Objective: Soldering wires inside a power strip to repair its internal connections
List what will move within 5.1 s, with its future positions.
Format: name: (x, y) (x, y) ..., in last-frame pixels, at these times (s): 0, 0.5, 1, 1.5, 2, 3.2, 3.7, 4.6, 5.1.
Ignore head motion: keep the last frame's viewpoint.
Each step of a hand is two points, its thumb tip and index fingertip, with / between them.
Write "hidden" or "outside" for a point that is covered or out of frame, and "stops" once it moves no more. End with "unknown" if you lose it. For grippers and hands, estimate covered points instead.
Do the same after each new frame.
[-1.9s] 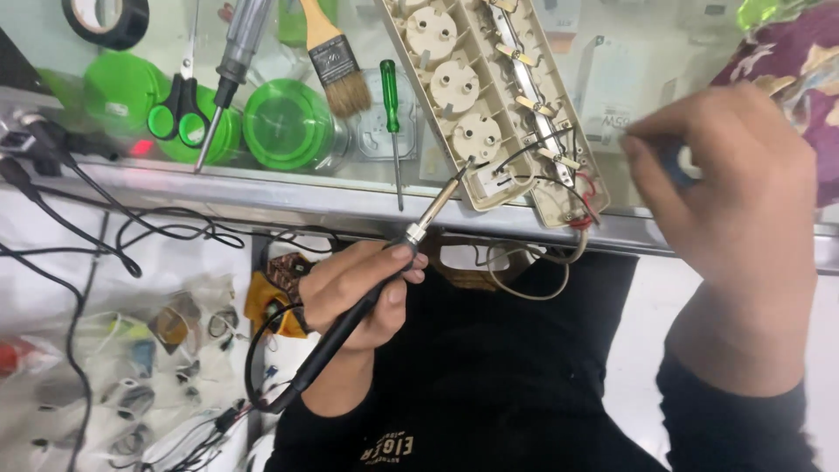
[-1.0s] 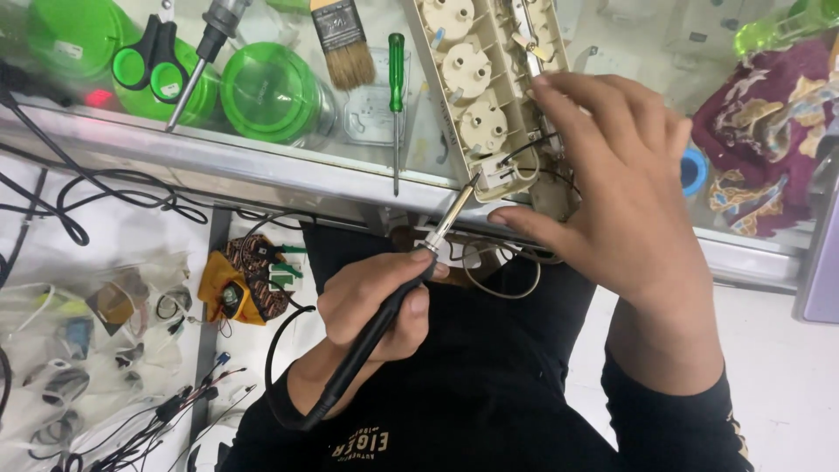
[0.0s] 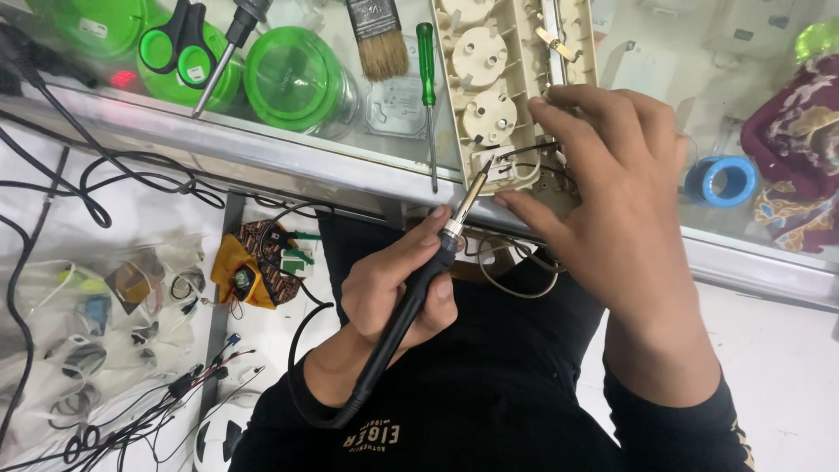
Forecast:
black soldering iron: (419, 285) (429, 294) (439, 296) (441, 300) (431, 298) (337, 175) (334, 174) (332, 167) (327, 140)
left hand: (445, 276)/(430, 238) (457, 278)/(441, 244) (469, 279)/(452, 247) (468, 281)/(455, 252) (462, 274)/(449, 240) (397, 154)/(391, 155) (373, 155)/(376, 154) (373, 149)/(376, 149) (391, 127)/(387, 131)
right hand: (493, 193)/(532, 106) (552, 154)/(559, 139) (551, 147)/(560, 145) (552, 145)/(561, 146) (550, 149)/(560, 146) stops

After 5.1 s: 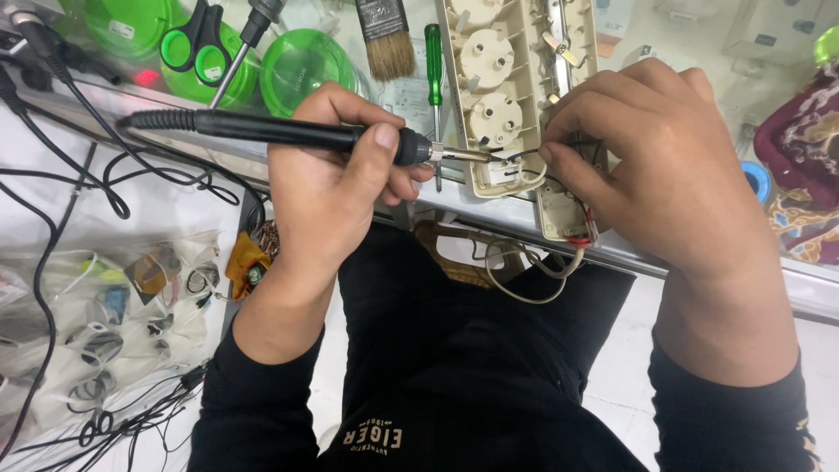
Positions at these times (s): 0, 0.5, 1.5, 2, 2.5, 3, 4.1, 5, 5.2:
black soldering iron: (328, 136) (331, 121) (324, 86) (337, 74) (347, 63) (315, 85) (434, 286) (435, 293) (436, 295)
opened beige power strip: (522, 92) (522, 92) (523, 86) (512, 75) (511, 78) (516, 78) (523, 79) stops
left hand: (389, 125)/(388, 129) (401, 112)/(396, 128) (359, 65)/(376, 91) (380, 57)/(384, 94) (389, 50)/(389, 83) (376, 95)/(367, 86) (480, 249)/(452, 216) (478, 253)/(454, 226) (478, 259)/(450, 227)
right hand: (549, 152)/(558, 150) (550, 150)/(557, 151) (520, 219)/(548, 79) (494, 211)/(518, 96) (493, 209)/(518, 92) (504, 212)/(521, 89) (494, 207)/(531, 96) stops

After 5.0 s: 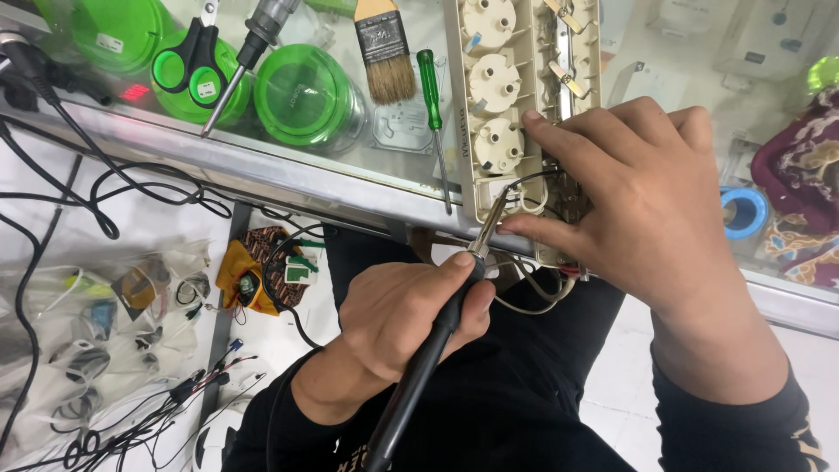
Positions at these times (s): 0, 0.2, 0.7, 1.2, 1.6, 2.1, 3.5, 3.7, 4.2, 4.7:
black soldering iron: (443, 328) (444, 331) (439, 329) (435, 329) (436, 326) (432, 330) (369, 293) (355, 285) (322, 142) (422, 200)
left hand: (486, 285)/(462, 259) (486, 293)/(459, 262) (485, 288)/(458, 262) (478, 284)/(458, 259) (480, 280)/(458, 257) (478, 289)/(455, 261) (432, 255)/(419, 228) (395, 263)/(395, 230) (318, 132)/(340, 111) (460, 163)/(453, 130)
right hand: (498, 235)/(534, 123) (498, 236)/(533, 124) (499, 236)/(533, 124) (499, 235)/(534, 124) (499, 235)/(532, 123) (500, 234)/(534, 122) (500, 239)/(531, 124) (494, 241)/(524, 121) (578, 271)/(649, 224) (466, 263)/(607, 189)

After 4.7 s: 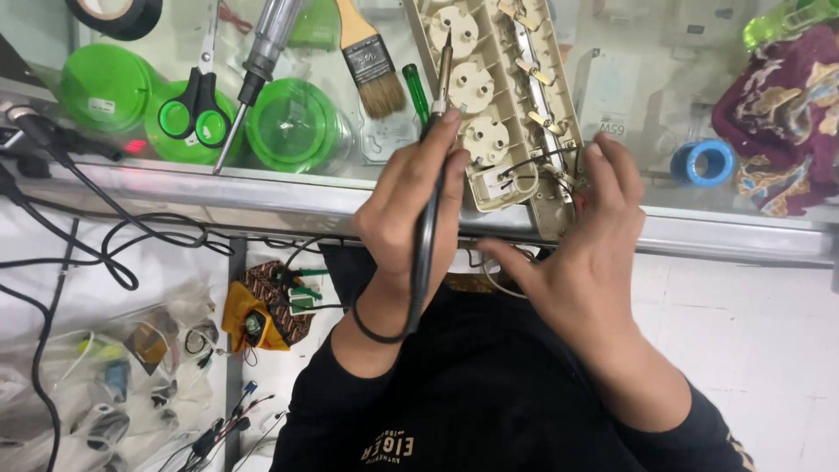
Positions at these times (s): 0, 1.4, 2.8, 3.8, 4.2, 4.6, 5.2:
black soldering iron: (431, 190) (474, 197) (315, 89) stops
opened beige power strip: (505, 105) (505, 105) (476, 61) stops
left hand: (460, 152)/(451, 122) (506, 174)/(503, 149) (337, 66)/(354, 86) (343, 59)/(363, 84) stops
right hand: (478, 244)/(592, 152) (558, 258)/(556, 258) (488, 178)/(492, 97) (481, 152)/(490, 100) stops

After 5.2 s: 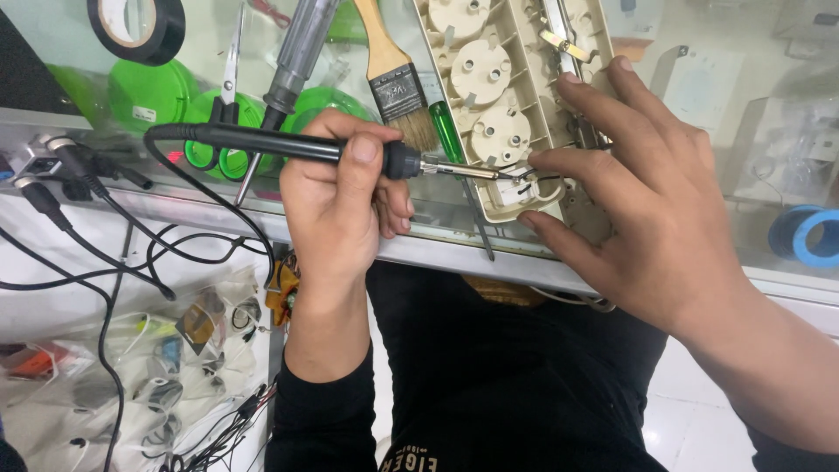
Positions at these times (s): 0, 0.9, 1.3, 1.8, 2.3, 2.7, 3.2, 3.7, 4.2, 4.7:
black soldering iron: (338, 152) (338, 152) (336, 151) (334, 150) (336, 152) (335, 150) (334, 154) (312, 157) (338, 186) (345, 190)
opened beige power strip: (522, 102) (522, 102) (523, 102) (522, 103) (522, 102) (521, 103) (521, 104) (535, 119) (526, 107) (521, 103)
left hand: (366, 134)/(389, 141) (369, 135)/(391, 144) (368, 135)/(390, 144) (362, 132)/(384, 142) (368, 135)/(389, 144) (366, 132)/(388, 143) (366, 136)/(388, 146) (332, 161)/(332, 120) (377, 165)/(402, 172) (395, 172)/(420, 172)
right hand: (527, 216)/(542, 163) (529, 216)/(542, 163) (528, 215)/(540, 163) (528, 216)/(540, 163) (527, 216)/(540, 162) (528, 216)/(541, 163) (527, 216)/(540, 162) (597, 246)/(592, 150) (549, 205)/(566, 189) (558, 197)/(568, 196)

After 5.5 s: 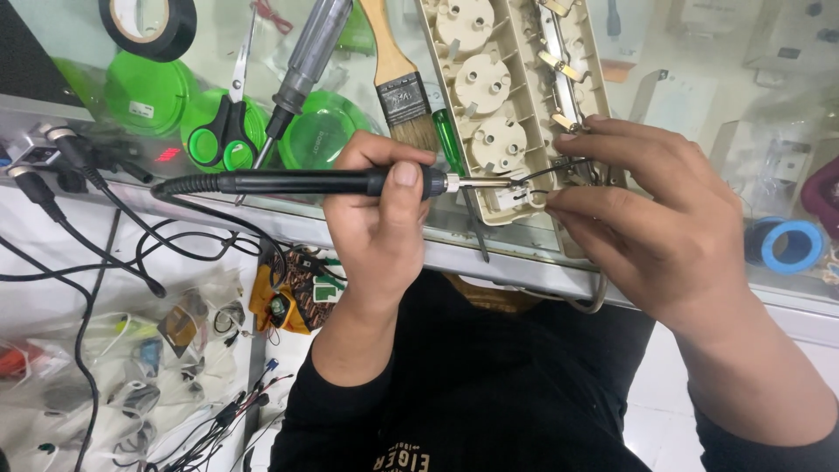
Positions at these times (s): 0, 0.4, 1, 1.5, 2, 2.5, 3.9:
black soldering iron: (354, 182) (356, 181) (358, 189) (355, 193) (337, 192) (328, 178) (353, 335)
opened beige power strip: (524, 113) (525, 113) (524, 113) (524, 112) (523, 112) (519, 118) (510, 136)
left hand: (405, 163)/(423, 169) (409, 163)/(430, 168) (418, 175)/(431, 168) (411, 175)/(427, 173) (375, 173)/(395, 170) (357, 159)/(381, 161) (438, 283)/(430, 244)
right hand: (554, 193)/(558, 197) (556, 192)/(560, 196) (556, 195)/(561, 196) (555, 192)/(563, 197) (596, 171)/(582, 172) (536, 175)/(540, 160) (505, 200)/(503, 184)

